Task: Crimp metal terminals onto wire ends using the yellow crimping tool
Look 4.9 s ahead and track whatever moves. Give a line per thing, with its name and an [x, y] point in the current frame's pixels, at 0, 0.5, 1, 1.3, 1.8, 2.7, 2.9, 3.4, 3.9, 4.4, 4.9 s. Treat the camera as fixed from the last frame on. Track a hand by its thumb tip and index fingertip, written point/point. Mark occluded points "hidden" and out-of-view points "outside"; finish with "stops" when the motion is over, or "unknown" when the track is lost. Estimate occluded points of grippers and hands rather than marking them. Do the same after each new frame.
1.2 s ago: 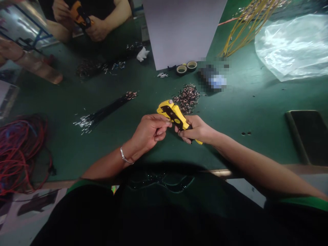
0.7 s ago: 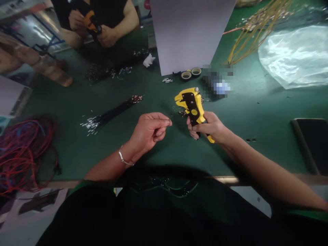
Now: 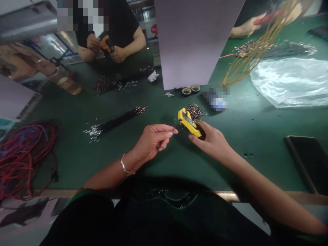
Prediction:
yellow and black crimping tool: [190, 124] [178, 141] [183, 140] stops
thin black wire: [176, 128] [172, 133] [180, 139] [181, 141] [184, 145] [184, 146] [184, 146] [184, 145] [183, 135] [185, 137] [185, 139]
left hand: [174, 135]/[177, 133] [173, 134]/[176, 136] [177, 143]/[180, 149] [178, 144]/[181, 152] [180, 147]/[181, 155] [181, 148]/[182, 156] [180, 148]/[182, 156] [181, 150]/[183, 158] [183, 139]/[182, 144] [186, 141]/[184, 147] [186, 144]/[185, 146]
right hand: [190, 137]/[193, 130] [184, 145]/[187, 141] [186, 143]/[182, 141] [187, 145]/[184, 147] [189, 147]/[187, 151] [190, 146]/[190, 152] [190, 146]/[190, 152] [193, 144]/[193, 149] [197, 127]/[198, 134] [189, 139]/[188, 139] [190, 138]/[191, 141]

